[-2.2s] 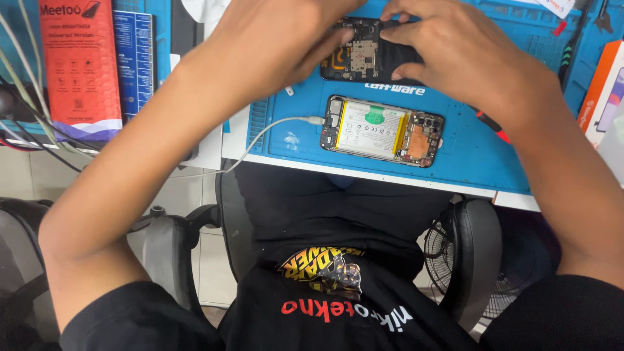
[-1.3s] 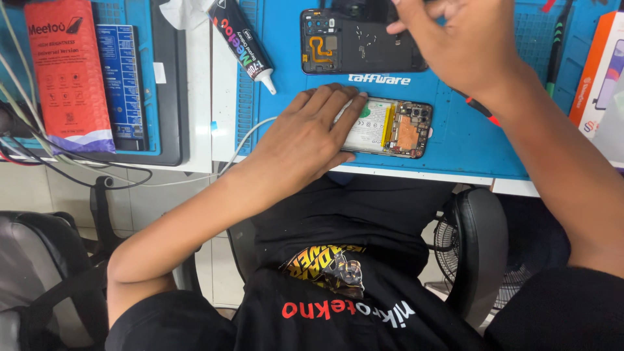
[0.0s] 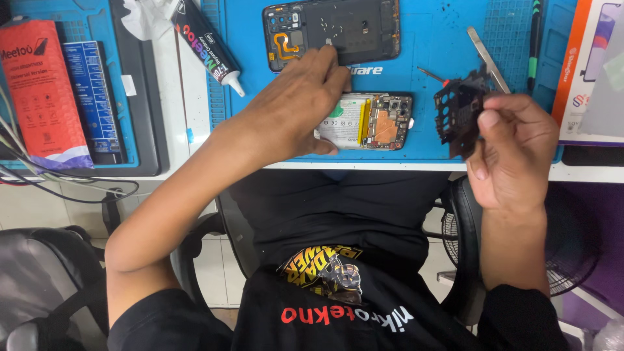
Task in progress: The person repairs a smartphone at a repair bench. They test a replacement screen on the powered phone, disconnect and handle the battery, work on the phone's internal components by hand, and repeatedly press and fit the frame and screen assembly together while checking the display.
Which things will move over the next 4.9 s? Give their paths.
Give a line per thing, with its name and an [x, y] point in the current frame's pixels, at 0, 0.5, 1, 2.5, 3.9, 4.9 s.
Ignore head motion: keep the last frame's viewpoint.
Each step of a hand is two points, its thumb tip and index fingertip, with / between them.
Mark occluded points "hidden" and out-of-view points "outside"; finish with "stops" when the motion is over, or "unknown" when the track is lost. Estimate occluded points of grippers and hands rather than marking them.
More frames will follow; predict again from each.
opened smartphone with exposed battery: [355, 121] [359, 117] [339, 135] [332, 173] [328, 171] [333, 185]
black motherboard cover plate: [464, 112] [458, 130] [408, 129] [315, 156] [312, 155] [322, 173]
white charging cable: [146, 193] [194, 217] [237, 238] [175, 207] stops
left hand: [327, 150]/[342, 85] [360, 121]/[348, 82] [327, 155]/[319, 103] [306, 169]/[304, 142] [304, 171]/[301, 138] [292, 177]/[292, 165]
right hand: [487, 113]/[488, 109] [479, 137]/[485, 109] [420, 154]/[446, 110] [341, 154]/[346, 125] [330, 146]/[338, 124] [349, 156]/[356, 135]

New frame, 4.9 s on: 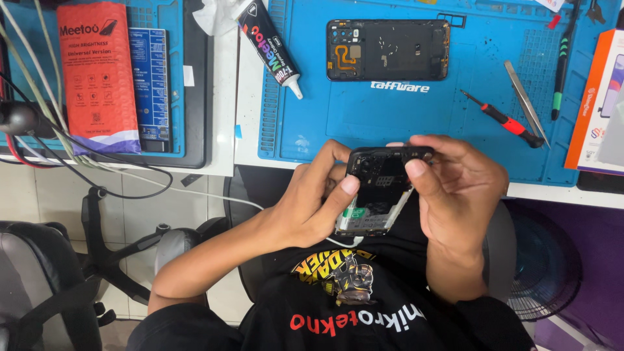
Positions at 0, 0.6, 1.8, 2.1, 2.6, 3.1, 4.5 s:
opened smartphone with exposed battery: [378, 191] [369, 206] [369, 207] [369, 212] [365, 210] [365, 209] [370, 218]
black motherboard cover plate: [384, 175] [374, 193] [375, 190] [375, 191] [373, 186] [371, 184] [376, 206]
white charging cable: [222, 198] [224, 196] [218, 203] [216, 207] [214, 207] [210, 210] [220, 200]
left hand: [357, 177]/[353, 167] [343, 180]/[367, 164] [344, 178]/[369, 150] [342, 177]/[372, 153] [340, 169]/[372, 150] [335, 167]/[367, 146] [337, 193]/[369, 174]
right hand: [412, 162]/[419, 143] [396, 192]/[421, 157] [408, 195]/[425, 165] [418, 198]/[421, 177] [403, 227]/[411, 192] [395, 217]/[398, 193] [409, 215]/[406, 213]

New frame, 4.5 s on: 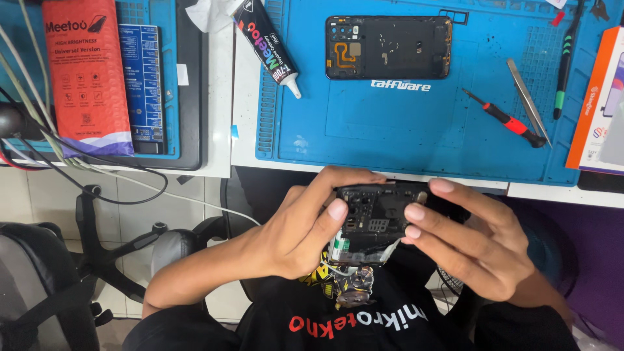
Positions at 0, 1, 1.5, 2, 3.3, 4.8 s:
opened smartphone with exposed battery: [371, 223] [373, 234] [372, 237] [366, 232] [382, 230] [381, 220]
black motherboard cover plate: [377, 211] [375, 228] [375, 231] [368, 216] [387, 216] [386, 207]
left hand: [338, 199]/[370, 178] [343, 212]/[369, 202] [345, 213]/[372, 206] [342, 201]/[366, 193] [350, 207]/[377, 187] [349, 198]/[364, 184]
right hand: [411, 219]/[408, 218] [412, 233]/[409, 233] [406, 243]/[412, 236] [397, 224]/[406, 207] [435, 205]/[433, 195] [427, 204]/[423, 189]

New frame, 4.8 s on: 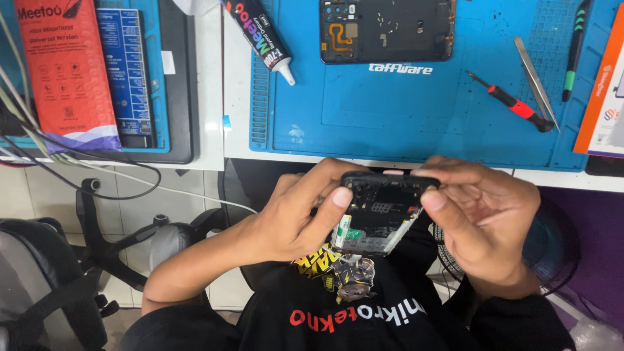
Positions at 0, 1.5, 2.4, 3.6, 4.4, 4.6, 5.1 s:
opened smartphone with exposed battery: [380, 213] [378, 227] [354, 226] [353, 195] [349, 174] [356, 176] [355, 178]
black motherboard cover plate: [385, 199] [379, 216] [352, 214] [353, 172] [349, 154] [361, 156] [442, 110]
white charging cable: [215, 200] [222, 198] [212, 198] [211, 202] [208, 206] [211, 205] [206, 211]
left hand: [346, 190]/[362, 175] [332, 196]/[350, 185] [357, 213]/[347, 194] [348, 172]/[343, 135] [363, 170]/[338, 108] [371, 173]/[344, 109] [366, 164]/[356, 133]
right hand: [429, 195]/[425, 179] [427, 222]/[420, 191] [393, 201]/[385, 184] [379, 160]/[394, 129] [375, 151]/[397, 136] [399, 159]/[419, 147] [470, 88]/[482, 78]

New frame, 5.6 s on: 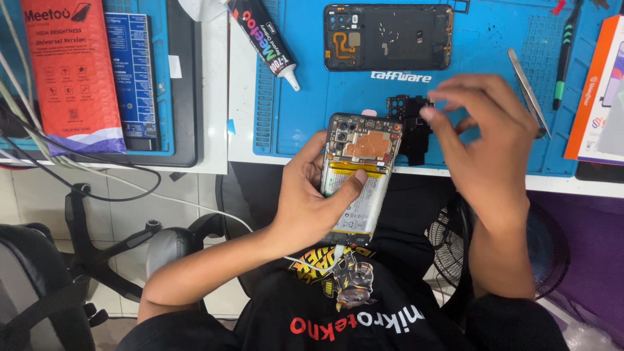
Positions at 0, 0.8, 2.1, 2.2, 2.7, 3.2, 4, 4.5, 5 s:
opened smartphone with exposed battery: [358, 179] [349, 166] [346, 143] [329, 145] [348, 163] [354, 167] [331, 147] stops
white charging cable: [215, 211] [216, 208] [194, 221] [214, 193] [211, 204] [216, 199] [218, 197] [222, 195] [215, 195]
left hand: [363, 173]/[359, 141] [356, 175]/[341, 129] [362, 216]/[319, 114] [359, 202]/[340, 117] [348, 179]/[365, 157] [353, 186]/[360, 181] [347, 147]/[361, 124] [350, 145]/[361, 115] [350, 150]/[365, 125]
right hand: [424, 111]/[430, 95] [362, 179]/[380, 144] [338, 218]/[402, 115] [318, 219]/[405, 137] [377, 150]/[394, 143] [375, 161]/[388, 152] [460, 96]/[471, 87] [432, 37]/[442, 30] [422, 32]/[430, 33]

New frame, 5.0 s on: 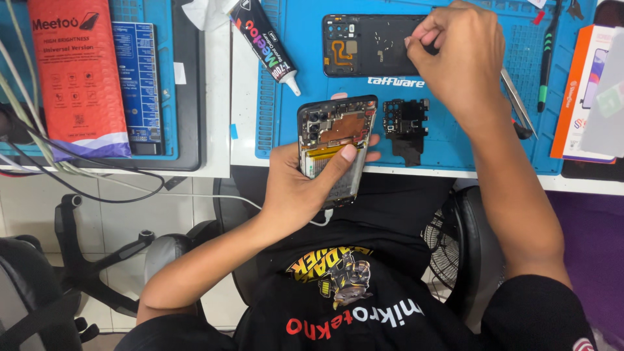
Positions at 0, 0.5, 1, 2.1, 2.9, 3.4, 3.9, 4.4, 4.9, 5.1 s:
opened smartphone with exposed battery: [335, 151] [354, 177] [355, 192] [345, 191] [347, 190] [348, 192] [347, 191] [347, 190] [274, 148] [256, 135]
white charging cable: [222, 196] [216, 208] [208, 217] [217, 199] [217, 200] [219, 198] [219, 196] [220, 195] [274, 212] [265, 215]
left hand: [352, 150]/[365, 126] [362, 166]/[386, 160] [354, 215]/[379, 138] [378, 195]/[372, 181] [378, 195]/[374, 190] [378, 196]/[376, 192] [378, 196]/[375, 193] [376, 196]/[375, 192] [285, 118]/[290, 112] [255, 94]/[267, 91]
right hand: [415, 40]/[422, 41] [417, 100]/[418, 86] [422, 167]/[411, 152] [393, 193]/[388, 177] [398, 192]/[391, 174] [399, 194]/[393, 176] [397, 193]/[388, 176] [394, 193]/[385, 175] [340, 186]/[335, 179] [316, 207]/[327, 185]

